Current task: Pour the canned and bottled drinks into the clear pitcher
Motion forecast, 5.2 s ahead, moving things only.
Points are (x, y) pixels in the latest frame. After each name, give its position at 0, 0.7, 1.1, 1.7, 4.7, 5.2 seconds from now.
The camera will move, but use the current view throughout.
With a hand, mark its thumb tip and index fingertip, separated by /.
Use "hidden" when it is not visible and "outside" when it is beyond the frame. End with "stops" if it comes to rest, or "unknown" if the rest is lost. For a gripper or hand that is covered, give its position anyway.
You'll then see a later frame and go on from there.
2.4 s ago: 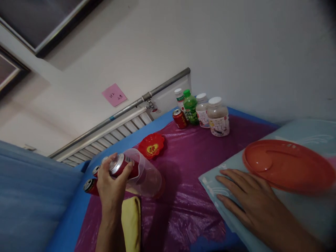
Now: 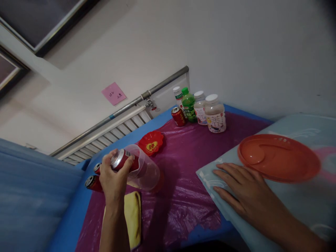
red drink can: (125, 161) (124, 161) (123, 162) (109, 170) hidden (91, 199)
red drink can: (178, 116) (178, 116) (178, 116) (178, 116) (170, 120) (141, 195)
left hand: (130, 156)/(117, 151) (130, 156)/(116, 151) (129, 156)/(116, 151) (103, 163)/(88, 160) unknown
right hand: (217, 187)/(212, 173) (216, 187)/(212, 172) (216, 187)/(211, 173) (216, 187)/(211, 172) (171, 121)/(172, 121) (153, 198)/(148, 187)

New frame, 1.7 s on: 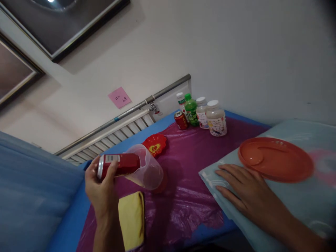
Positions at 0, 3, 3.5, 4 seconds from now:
red drink can: (119, 165) hidden (95, 198) (95, 198)
red drink can: (181, 120) (174, 123) (153, 187) (114, 191)
right hand: (218, 186)/(214, 172) (175, 124)/(176, 124) (160, 191)/(156, 181) (150, 191)/(149, 167)

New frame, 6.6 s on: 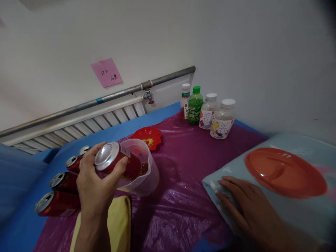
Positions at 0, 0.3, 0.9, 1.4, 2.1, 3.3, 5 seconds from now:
red drink can: (119, 162) (118, 162) (118, 163) (119, 162) (114, 166) (39, 232) hidden
left hand: (123, 156)/(104, 144) (123, 155)/(105, 143) (123, 155)/(105, 143) (124, 155)/(104, 144) (122, 156)/(105, 145) (75, 221)/(62, 214) unknown
right hand: (221, 195)/(216, 181) (220, 196)/(216, 181) (210, 174)/(207, 171) (209, 174)/(207, 173) (210, 172)/(206, 170) unknown

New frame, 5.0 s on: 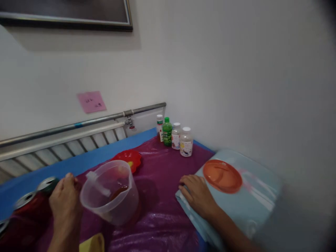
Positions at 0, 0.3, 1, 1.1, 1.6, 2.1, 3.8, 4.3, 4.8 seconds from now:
clear plastic pitcher: (112, 194) (112, 194) (112, 194) (112, 194) (117, 191) (117, 191) (98, 183) stops
clear bottle with yellow fruit label: (186, 143) (186, 143) (186, 143) (186, 143) (186, 143) (186, 143) (186, 143) (186, 143) (178, 155)
white bottle cap: (187, 130) (187, 130) (187, 130) (187, 130) (187, 130) (187, 130) (187, 130) (187, 130) (181, 137)
right hand: (182, 184)/(179, 186) (181, 184)/(179, 186) (177, 184)/(178, 184) (177, 185)/(178, 184) (177, 185)/(178, 184) (177, 185)/(178, 184) (179, 185)/(179, 185) (184, 173)/(186, 161) unknown

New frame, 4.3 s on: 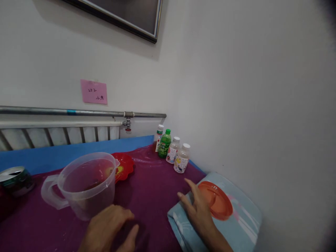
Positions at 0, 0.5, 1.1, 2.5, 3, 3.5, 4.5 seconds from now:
clear bottle with yellow fruit label: (182, 159) (176, 170) (162, 195) outside outside (14, 173) hidden
white bottle cap: (186, 146) (184, 153) (178, 168) (173, 202) (181, 198) (177, 203) (177, 203)
left hand: (135, 223)/(135, 219) (142, 219)/(139, 218) (148, 226)/(140, 187) outside unknown

